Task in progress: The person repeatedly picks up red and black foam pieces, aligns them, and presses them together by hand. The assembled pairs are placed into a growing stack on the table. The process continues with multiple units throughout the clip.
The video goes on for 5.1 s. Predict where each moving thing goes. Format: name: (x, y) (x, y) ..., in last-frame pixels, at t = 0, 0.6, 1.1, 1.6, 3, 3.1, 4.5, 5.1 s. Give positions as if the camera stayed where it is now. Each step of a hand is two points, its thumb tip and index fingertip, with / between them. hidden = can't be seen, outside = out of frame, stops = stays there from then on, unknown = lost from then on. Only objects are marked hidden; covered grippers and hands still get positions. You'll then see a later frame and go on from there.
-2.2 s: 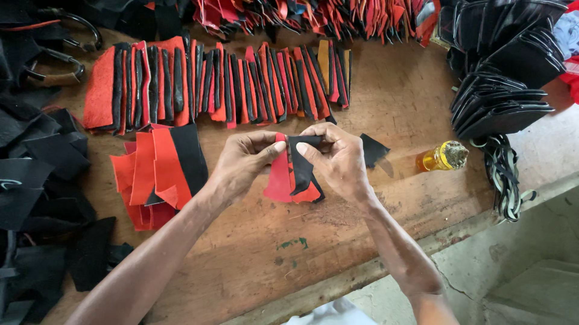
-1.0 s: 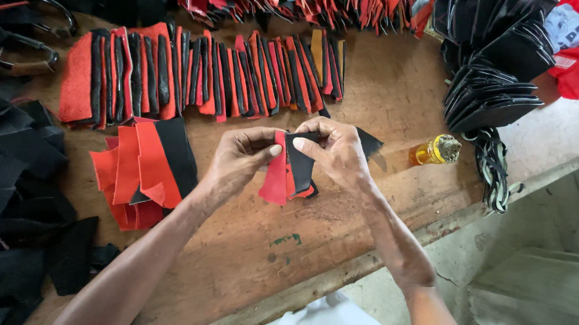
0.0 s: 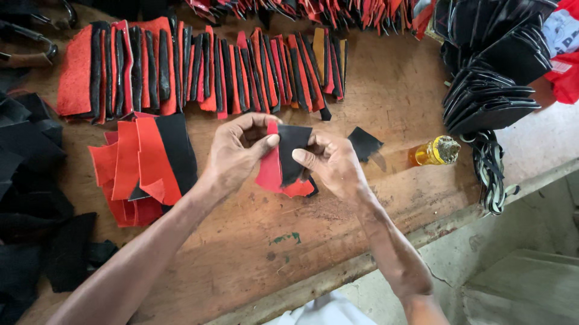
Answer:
pinkish-red foam piece: (270, 161) (275, 166) (280, 160) (278, 160) (280, 144) (280, 143) (283, 135) (271, 130)
wide black foam piece: (292, 152) (299, 153) (302, 147) (299, 147) (302, 132) (302, 131) (307, 130) (295, 125)
left hand: (277, 137)/(279, 125) (280, 145)/(285, 125) (281, 145)/(282, 128) (285, 147)/(286, 129) (285, 145)/(289, 123) (284, 144)/(287, 125) (286, 147)/(289, 137) (283, 145)/(283, 132)
right hand: (297, 151)/(293, 142) (299, 146)/(292, 138) (302, 142)/(300, 134) (298, 141)/(301, 138) (300, 145)/(295, 145) (300, 145)/(295, 143) (302, 153)/(299, 142) (293, 159)/(297, 157)

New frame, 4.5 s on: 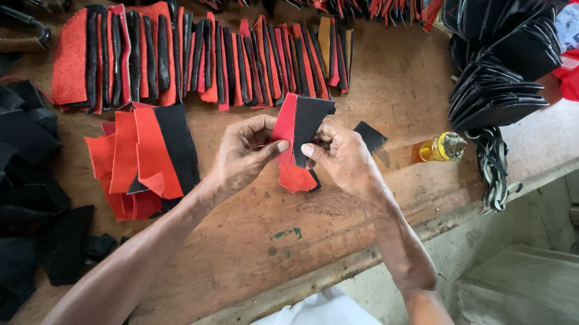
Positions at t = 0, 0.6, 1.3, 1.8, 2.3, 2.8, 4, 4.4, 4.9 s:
pinkish-red foam piece: (284, 129) (272, 123) (275, 121) (276, 120) (273, 119) (277, 115) (277, 143) (258, 160) (165, 170)
wide black foam piece: (308, 125) (297, 119) (295, 112) (298, 111) (295, 112) (302, 107) (299, 134) (282, 147) (182, 149)
left hand: (287, 142)/(290, 131) (284, 140)/(284, 126) (282, 139)/(287, 124) (284, 140)/(288, 124) (288, 142)/(286, 129) (282, 141)/(283, 124) (285, 144)/(290, 136) (273, 116)/(275, 121) (175, 134)/(157, 111)
right hand: (303, 148)/(300, 136) (294, 154)/(297, 153) (299, 146)/(300, 147) (301, 144)/(304, 147) (298, 141)/(302, 142) (296, 144)/(294, 142) (298, 145)/(288, 135) (278, 162)/(276, 151) (325, 142)/(329, 129)

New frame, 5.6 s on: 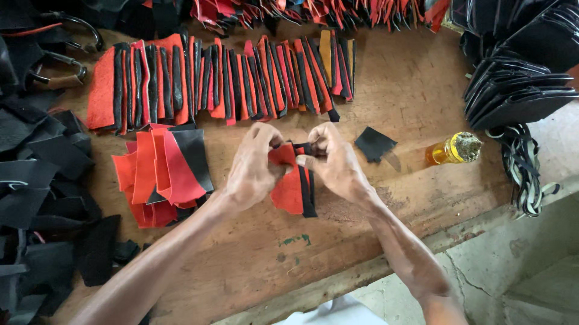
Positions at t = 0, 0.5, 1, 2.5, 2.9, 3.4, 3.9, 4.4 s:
tapered red foam piece: (303, 167) (335, 136) (367, 127) (286, 171) (284, 175) (284, 176) (288, 177) (290, 179)
narrow black foam piece: (309, 185) (342, 146) (374, 143) (315, 163) (310, 163) (308, 163) (313, 167) (310, 169)
irregular red and black foam pair: (288, 179) (302, 173) (277, 169) (265, 187) stops
left hand: (287, 167)/(279, 143) (300, 177)/(291, 153) (291, 151)/(285, 123) (291, 147)/(296, 139) (292, 146)/(296, 140) (294, 146)/(299, 141) (292, 147)/(299, 148) (294, 146)/(302, 146)
right hand: (298, 158)/(311, 139) (349, 121)/(353, 118) (382, 107)/(392, 105) (315, 145)/(316, 130) (309, 141)/(312, 129) (305, 142)/(308, 130) stops

